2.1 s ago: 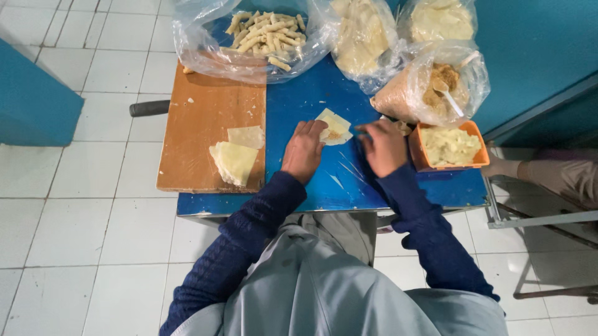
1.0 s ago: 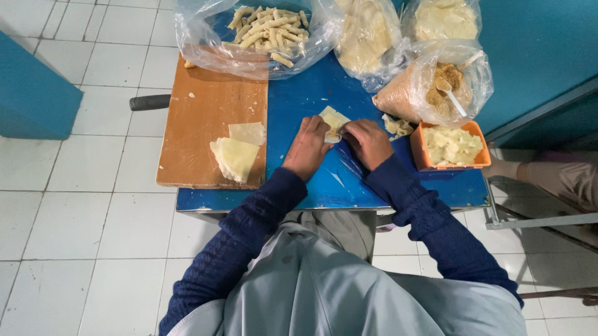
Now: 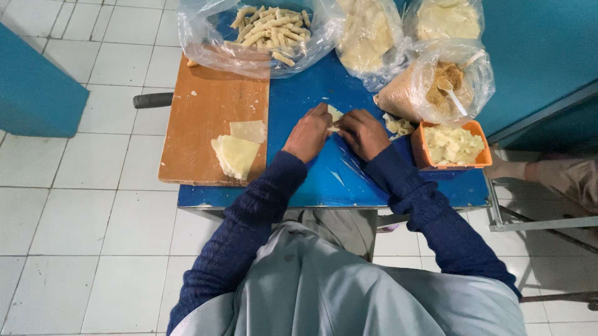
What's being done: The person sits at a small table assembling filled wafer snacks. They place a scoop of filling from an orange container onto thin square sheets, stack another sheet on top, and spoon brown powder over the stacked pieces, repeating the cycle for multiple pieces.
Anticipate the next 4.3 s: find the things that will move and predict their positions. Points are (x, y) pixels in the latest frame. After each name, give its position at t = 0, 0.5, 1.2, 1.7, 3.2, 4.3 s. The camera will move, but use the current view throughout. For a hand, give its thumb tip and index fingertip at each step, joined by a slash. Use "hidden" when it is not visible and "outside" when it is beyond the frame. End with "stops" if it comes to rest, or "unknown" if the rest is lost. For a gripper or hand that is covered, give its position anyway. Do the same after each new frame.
pastry wrapper with filling: hidden hidden hidden hidden (342, 122) (325, 156)
left hand: (331, 129)/(330, 123) (331, 117)/(332, 118) (328, 119)/(330, 120) (327, 117)/(326, 119) (334, 113)/(330, 110) (308, 161)/(307, 148)
right hand: (338, 132)/(335, 122) (335, 133)/(335, 124) (332, 128)/(332, 120) (331, 125)/(334, 116) (338, 16)/outside (464, 117)/(466, 113)

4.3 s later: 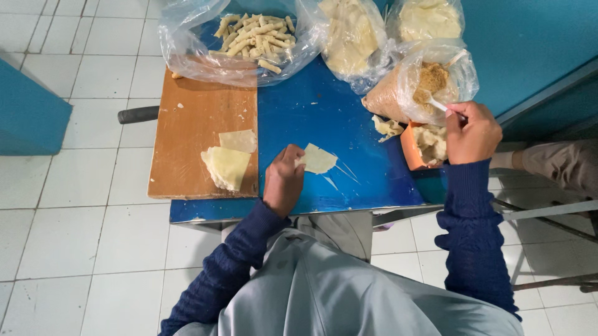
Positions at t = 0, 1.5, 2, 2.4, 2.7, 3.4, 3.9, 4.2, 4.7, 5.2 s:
white plastic spoon: (436, 105) (329, 160) (331, 164) (351, 149) (459, 102) (438, 106) stops
left hand: (301, 166)/(299, 153) (302, 169)/(298, 149) (302, 169)/(299, 148) (308, 174)/(304, 152) (307, 177)/(307, 157) (311, 178)/(309, 159) (313, 179)/(310, 160) (315, 181)/(310, 166) (308, 161)/(309, 159) (308, 163)/(306, 160)
right hand: (451, 113)/(453, 109) (349, 157)/(347, 155) (356, 164)/(349, 160) (376, 154)/(374, 151) (477, 120)/(476, 115) (335, 162)/(338, 159) (330, 166)/(322, 156) (325, 169)/(321, 163) (319, 163)/(319, 157) (316, 166)/(317, 159)

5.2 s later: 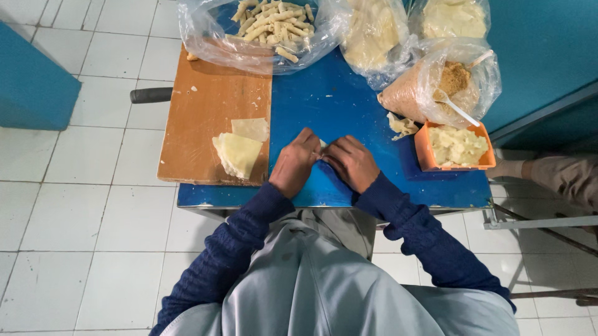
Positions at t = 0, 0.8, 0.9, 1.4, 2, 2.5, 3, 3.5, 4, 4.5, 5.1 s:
pastry wrapper with filling: (321, 149) (316, 138) (319, 137) (309, 85) hidden hidden hidden hidden hidden hidden hidden
stack of pale yellow wrappers: (237, 154) (237, 154) (237, 154) (242, 153) (273, 145) (308, 150) (312, 153) (312, 147) (313, 154) stops
thin wrapper sheet: hidden hidden hidden hidden hidden hidden (354, 91) (338, 115) stops
left hand: (316, 156)/(315, 153) (238, 147)/(220, 133) (230, 149)/(208, 134) (236, 151)/(221, 140) (268, 153)/(264, 148) (317, 153)/(306, 147) (312, 152)/(301, 147) (308, 153)/(305, 149) (321, 159)/(309, 151) (319, 158)/(313, 148) (317, 157)/(315, 153)
right hand: (324, 160)/(326, 153) (335, 140)/(315, 119) (343, 140)/(315, 115) (318, 87)/(318, 70) (278, 164)/(283, 146) (323, 152)/(322, 151) (360, 103)/(356, 101) (316, 160)/(322, 147) (327, 152)/(323, 154) (328, 155)/(325, 148) (324, 156)/(326, 150)

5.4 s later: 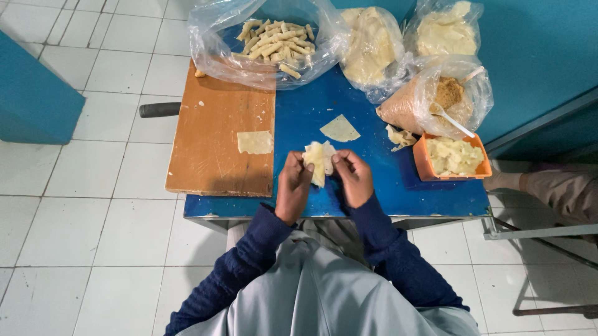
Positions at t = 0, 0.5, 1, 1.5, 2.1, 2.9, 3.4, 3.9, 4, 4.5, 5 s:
thin wrapper sheet: (328, 156) (335, 151) (379, 123) (338, 137) (341, 137) (341, 137) hidden hidden hidden hidden hidden
thin wrapper sheet: hidden hidden hidden hidden hidden (357, 117) (340, 140) (344, 141) (344, 141) hidden hidden
thin wrapper sheet: hidden hidden hidden hidden hidden hidden hidden hidden hidden (364, 139) (342, 141)
left hand: (313, 164)/(314, 160) (308, 159)/(302, 157) (303, 161)/(300, 153) (304, 161)/(299, 157) (305, 161)/(309, 159) (307, 162)/(304, 158) (301, 160)/(307, 155) (309, 164)/(307, 166) (310, 163)/(307, 165) (301, 160)/(305, 162) (322, 167)/(316, 164)
right hand: (334, 155)/(329, 157) (346, 150)/(342, 147) (389, 109)/(387, 107) (353, 138)/(345, 129) (315, 165)/(318, 155) (364, 127)/(363, 125) (346, 157)/(342, 147) (312, 169)/(320, 160) (319, 164)/(322, 161) (375, 137)/(373, 132) (333, 165)/(328, 166)

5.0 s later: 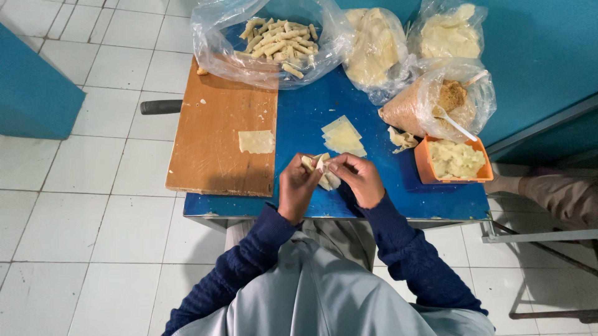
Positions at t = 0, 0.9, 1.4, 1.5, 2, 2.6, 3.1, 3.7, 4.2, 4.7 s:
stack of pale yellow wrappers: (321, 170) (320, 170) (313, 164) (315, 165) (309, 167) (316, 166) (316, 173) (309, 174) (323, 176) (325, 172)
thin wrapper sheet: hidden (336, 162) (345, 165) (357, 159) (341, 146) (343, 146) (343, 146) hidden hidden hidden
thin wrapper sheet: hidden hidden hidden hidden hidden hidden (361, 152) (344, 148) stops
left hand: (322, 168)/(316, 165) (312, 166)/(309, 167) (307, 164)/(303, 162) (307, 167)/(302, 165) (302, 166)/(299, 165) (303, 167)/(315, 160) (309, 175)/(311, 158) (306, 175)/(303, 158) (317, 175)/(316, 158) (320, 178)/(316, 150)
right hand: (333, 165)/(329, 167) (344, 160)/(345, 160) (356, 161)/(356, 160) (370, 158)/(372, 157) (345, 159)/(340, 151) (319, 173)/(324, 157) (376, 143)/(364, 144) (345, 165)/(338, 158) (335, 167)/(340, 164) (342, 166)/(338, 161)

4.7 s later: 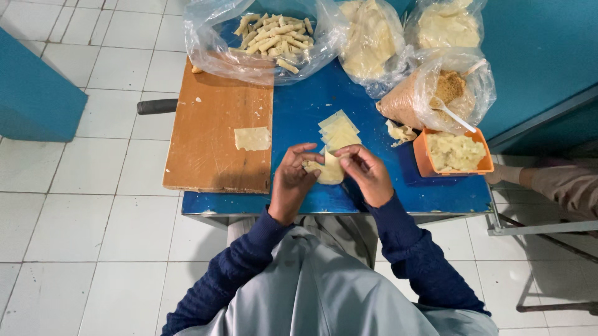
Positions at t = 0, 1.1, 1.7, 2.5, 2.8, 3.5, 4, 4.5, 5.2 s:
stack of pale yellow wrappers: (325, 168) (305, 170) (298, 177) (309, 176) (318, 170) (328, 172) (369, 166) (330, 152) (342, 160)
thin wrapper sheet: hidden (417, 162) (341, 156) (344, 149) (344, 149) hidden hidden hidden hidden
torn wrapper scrap: hidden hidden hidden hidden hidden (345, 187) (358, 187) (350, 183) (398, 149)
left hand: (319, 174)/(315, 146) (302, 174)/(296, 147) (299, 182)/(295, 156) (314, 180)/(309, 155) (322, 177)/(313, 151) (337, 179)/(331, 154) (369, 170)/(375, 157) (329, 153)/(337, 139) (331, 167)/(333, 149)
right hand: (342, 161)/(338, 156) (421, 154)/(425, 152) (341, 156)/(340, 155) (341, 160)/(342, 146) (333, 169)/(336, 169) (348, 168)/(344, 151) (378, 160)/(382, 135) (354, 186)/(355, 178) (349, 157)/(356, 155)

